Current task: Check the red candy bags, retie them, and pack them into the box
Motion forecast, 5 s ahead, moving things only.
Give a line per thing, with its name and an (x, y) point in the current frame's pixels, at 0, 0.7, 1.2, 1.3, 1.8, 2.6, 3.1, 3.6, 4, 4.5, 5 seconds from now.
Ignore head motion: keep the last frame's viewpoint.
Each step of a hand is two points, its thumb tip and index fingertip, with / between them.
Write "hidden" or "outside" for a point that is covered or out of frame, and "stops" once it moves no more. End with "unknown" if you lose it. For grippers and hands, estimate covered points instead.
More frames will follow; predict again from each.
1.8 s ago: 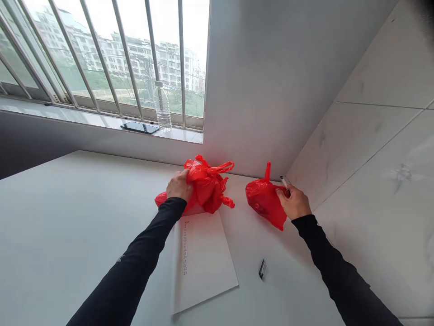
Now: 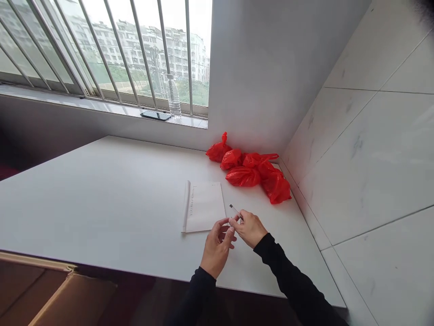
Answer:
red plastic candy bag: (243, 177) (243, 177) (243, 177) (243, 177) (243, 177) (235, 218) (239, 226) (256, 226) (236, 230) (236, 233) (235, 238)
black and clear pen: (237, 212) (245, 215) (229, 229) (231, 224) (261, 226) (298, 227) stops
pen cap: (235, 224) (222, 232) hidden hidden hidden hidden hidden hidden hidden hidden hidden
left hand: (234, 227)/(233, 222) (222, 228)/(225, 228) (216, 220)/(221, 216) (217, 220)/(222, 216) (203, 225)/(209, 218) (225, 223)/(230, 209) (218, 225)/(219, 220) unknown
right hand: (232, 218)/(236, 222) (247, 205)/(240, 218) (231, 219)/(216, 237) (231, 216)/(219, 236) (269, 192)/(273, 190) (243, 230)/(244, 236) (271, 227)/(265, 225) (251, 287)/(237, 249) (267, 220)/(262, 220) (279, 224)/(280, 215) (260, 220)/(256, 222)

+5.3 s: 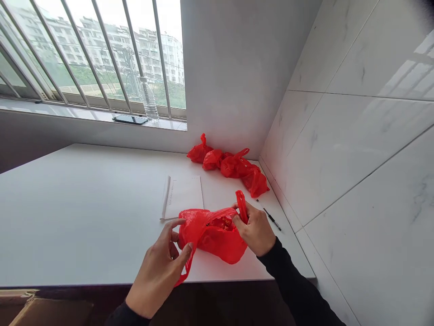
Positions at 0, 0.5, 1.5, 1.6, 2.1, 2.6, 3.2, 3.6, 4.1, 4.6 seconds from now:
red plastic candy bag: (214, 235) (215, 236) (203, 231) (202, 233) (210, 242) (209, 241) (203, 240) (200, 241) (199, 246) (205, 248)
left hand: (193, 237)/(185, 222) (203, 238)/(189, 216) (157, 213)/(164, 219) (164, 218)/(166, 217) (187, 238)/(176, 239) (181, 228)/(175, 245) (185, 220)/(188, 240) (173, 223)/(182, 225) (175, 225)/(179, 225) (178, 225)/(185, 224)
right hand: (235, 212)/(233, 213) (232, 219)/(229, 219) (225, 212)/(223, 210) (225, 215)/(222, 211) (232, 231)/(231, 224) (244, 226)/(244, 223) (210, 244)/(204, 234) (209, 248)/(204, 242) (209, 256)/(195, 246) (221, 255)/(213, 247)

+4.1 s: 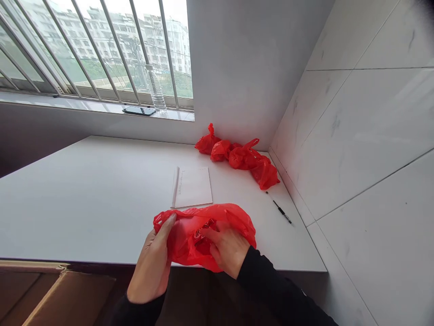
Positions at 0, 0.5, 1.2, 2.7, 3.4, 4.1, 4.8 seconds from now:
red plastic candy bag: (207, 235) (212, 237) (219, 232) (225, 226) (202, 226) (195, 231) (186, 248)
left hand: (183, 214)/(187, 214) (185, 214)/(192, 214) (188, 240)/(176, 210) (224, 199)/(218, 206) (175, 181)/(182, 188) (191, 194)/(187, 194) (189, 194)/(197, 208)
right hand: (216, 244)/(202, 234) (228, 244)/(220, 236) (259, 222)/(272, 197) (234, 186)/(219, 182) (241, 168)/(224, 178) (210, 178)/(209, 194) (196, 214)/(195, 220)

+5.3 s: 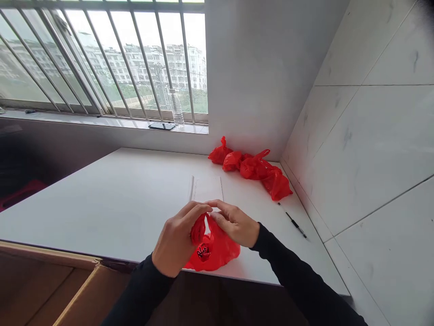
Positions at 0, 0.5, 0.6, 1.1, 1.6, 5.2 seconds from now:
red plastic candy bag: (210, 248) (212, 249) (210, 248) (211, 250) (218, 254) hidden
left hand: (196, 225)/(214, 214) (191, 238)/(200, 212) (183, 243)/(192, 217) (179, 233)/(187, 254) (209, 254)/(218, 228) unknown
right hand: (212, 214)/(201, 211) (222, 216)/(220, 219) (229, 216)/(229, 220) (236, 206)/(238, 209) (231, 221)/(221, 220) unknown

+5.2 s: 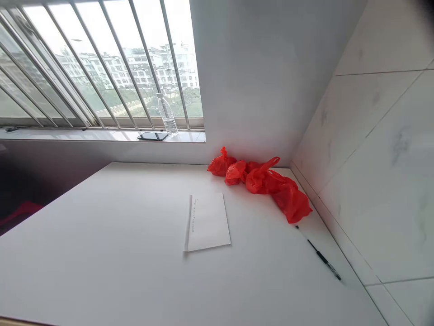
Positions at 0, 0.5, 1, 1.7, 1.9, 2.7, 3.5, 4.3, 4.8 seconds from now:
red plastic candy bag: (235, 173) (235, 173) (232, 180) (221, 244) (208, 255) (212, 271) (207, 264) (208, 265) (205, 269)

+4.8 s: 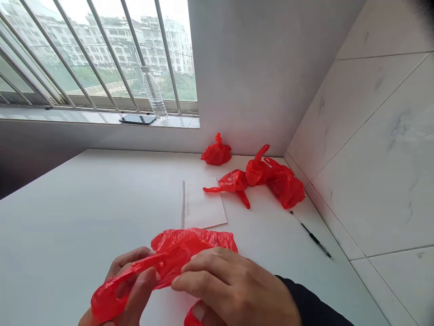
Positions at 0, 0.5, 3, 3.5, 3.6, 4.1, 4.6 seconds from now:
red plastic candy bag: (202, 256) (198, 260) (210, 255) (229, 280) (228, 276) (207, 304) (187, 321)

